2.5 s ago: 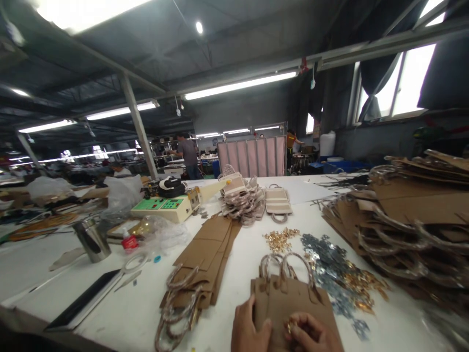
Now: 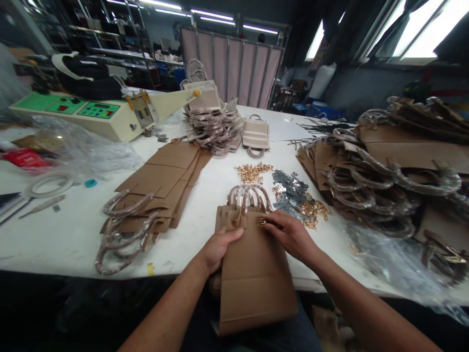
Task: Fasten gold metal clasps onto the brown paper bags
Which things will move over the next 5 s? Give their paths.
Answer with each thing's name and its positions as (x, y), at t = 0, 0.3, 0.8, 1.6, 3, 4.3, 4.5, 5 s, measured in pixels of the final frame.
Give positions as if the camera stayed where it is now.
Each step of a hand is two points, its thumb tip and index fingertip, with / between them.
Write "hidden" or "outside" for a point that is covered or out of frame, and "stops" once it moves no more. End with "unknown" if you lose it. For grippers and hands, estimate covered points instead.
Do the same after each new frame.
brown bag with handles: (255, 267) (255, 267) (255, 266) (256, 265) (257, 268) (264, 295) (263, 282) (264, 287)
gold twist-lock clasp: (262, 222) (261, 223) (260, 222) (258, 223) (254, 227) (263, 254) (261, 245) (261, 248)
left hand: (243, 231)/(250, 225) (244, 232)/(251, 228) (245, 231)/(248, 225) (245, 230)/(247, 225) (246, 231)/(250, 226) (255, 262)/(245, 239) (249, 248)/(228, 221) (250, 244)/(236, 248)
right hand: (266, 224)/(258, 218) (265, 226)/(257, 221) (262, 227)/(253, 220) (261, 227)/(255, 226) (256, 228)/(253, 230) (271, 250)/(275, 240) (278, 244)/(280, 226) (310, 226)/(311, 222)

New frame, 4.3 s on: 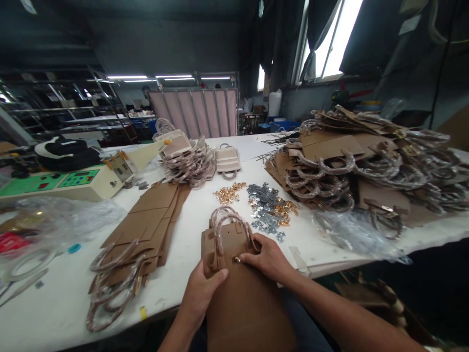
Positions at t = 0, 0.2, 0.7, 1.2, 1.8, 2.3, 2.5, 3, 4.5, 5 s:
brown bag with handles: (242, 293) (243, 285) (246, 290) (244, 285) (241, 296) (234, 299) (231, 300) (226, 307) (231, 313) (231, 313)
gold twist-lock clasp: (237, 259) (237, 253) (239, 256) (236, 249) (233, 254) (230, 255) (229, 255) (225, 256) hidden hidden
small gold strap fitting: hidden hidden (281, 221) (283, 227) (225, 270) (217, 262) (212, 264) (213, 265) stops
left hand: (228, 267)/(223, 252) (226, 258)/(208, 242) (228, 256)/(219, 264) (216, 248)/(214, 254) (211, 260)/(209, 250) (207, 267)/(210, 258) (204, 268)/(207, 258) (201, 268)/(200, 257) (208, 268)/(210, 257) (210, 270)/(214, 261)
right hand: (243, 254)/(245, 245) (249, 247)/(249, 232) (282, 225)/(283, 222) (281, 228)/(286, 229) (227, 266)/(229, 265) (219, 266)/(220, 266) (215, 267)/(216, 267) (215, 271)/(215, 275) (220, 272)/(216, 272) (219, 272)/(214, 272)

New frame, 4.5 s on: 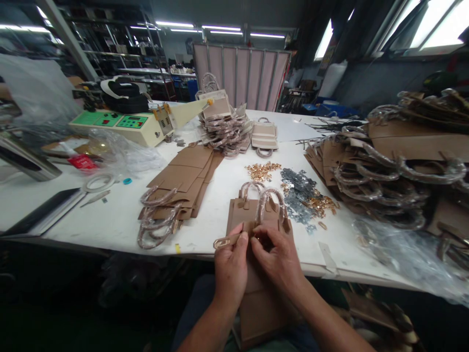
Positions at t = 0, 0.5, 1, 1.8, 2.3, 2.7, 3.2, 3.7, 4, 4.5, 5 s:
brown bag with handles: (262, 278) (262, 278) (261, 277) (263, 261) (264, 261) (263, 260) (265, 265) (266, 264) (266, 265) (266, 264) (264, 253)
left hand: (245, 232)/(245, 223) (246, 234)/(248, 227) (243, 234)/(245, 227) (246, 226)/(235, 214) (243, 229)/(236, 210) (254, 228)/(254, 214) (254, 232)/(253, 225) (254, 232)/(252, 232) (254, 233)/(251, 234) (252, 228)/(253, 221) (252, 216)/(249, 204)
right hand: (256, 239)/(252, 238) (254, 239)/(249, 237) (248, 235)/(250, 237) (259, 229)/(254, 225) (260, 225)/(256, 223) (261, 224)/(257, 218) (262, 230)/(260, 225) (263, 230)/(259, 223) (263, 231)/(259, 224) (271, 231)/(266, 214) (327, 218)/(324, 220)

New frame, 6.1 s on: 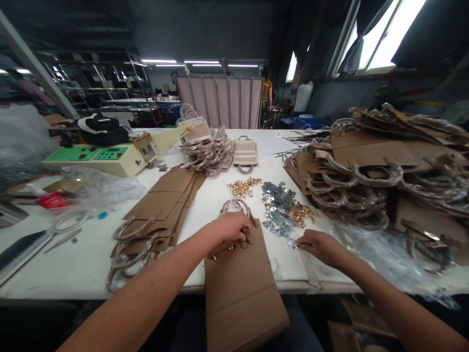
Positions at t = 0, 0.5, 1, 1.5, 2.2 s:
brown bag with handles: (241, 284) (242, 287) (244, 285) (246, 285) (246, 294)
small gold strap fitting: (296, 244) (240, 257) (257, 240) (259, 241) (260, 248)
left hand: (245, 239)/(247, 235) (247, 233)/(249, 233) (254, 229)/(253, 231) (250, 251)/(245, 236) (252, 254)/(249, 244)
right hand: (301, 245)/(298, 248) (239, 260)/(236, 262) (260, 243)/(255, 242) (264, 245)/(261, 244) (265, 253)/(262, 252)

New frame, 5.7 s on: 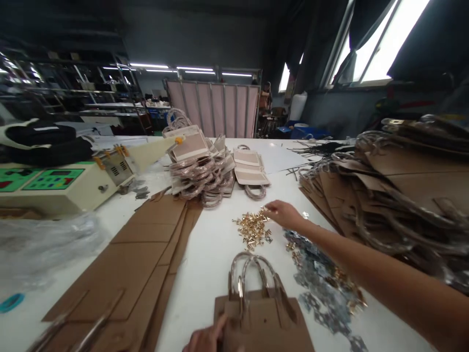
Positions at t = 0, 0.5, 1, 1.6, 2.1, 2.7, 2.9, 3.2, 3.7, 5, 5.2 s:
gold twist-lock clasp: (265, 209) (273, 310) outside outside outside outside outside outside outside outside outside
right hand: (265, 211)/(264, 205) (282, 315)/(272, 306) outside outside outside outside outside outside outside outside outside

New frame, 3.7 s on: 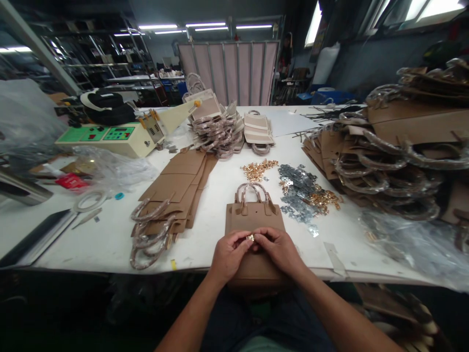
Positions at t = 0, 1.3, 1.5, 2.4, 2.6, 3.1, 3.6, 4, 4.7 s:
brown bag with handles: (255, 244) (255, 244) (255, 244) (255, 244) (253, 246) (256, 246) (263, 252) stops
gold twist-lock clasp: (251, 238) (251, 234) (252, 233) (257, 229) (259, 229) (264, 227) (264, 208) (258, 208) (256, 207)
left hand: (251, 240)/(253, 235) (249, 238)/(248, 233) (250, 239)/(250, 237) (248, 236)/(245, 229) (241, 223)/(231, 211) (253, 213)/(255, 209) (244, 216)/(249, 210) stops
right hand: (255, 235)/(251, 238) (254, 237)/(251, 235) (255, 236)/(252, 236) (258, 233)/(254, 228) (259, 231)/(255, 224) (266, 228)/(261, 218) (266, 211)/(262, 208) (261, 210)/(256, 206) (261, 211)/(253, 207)

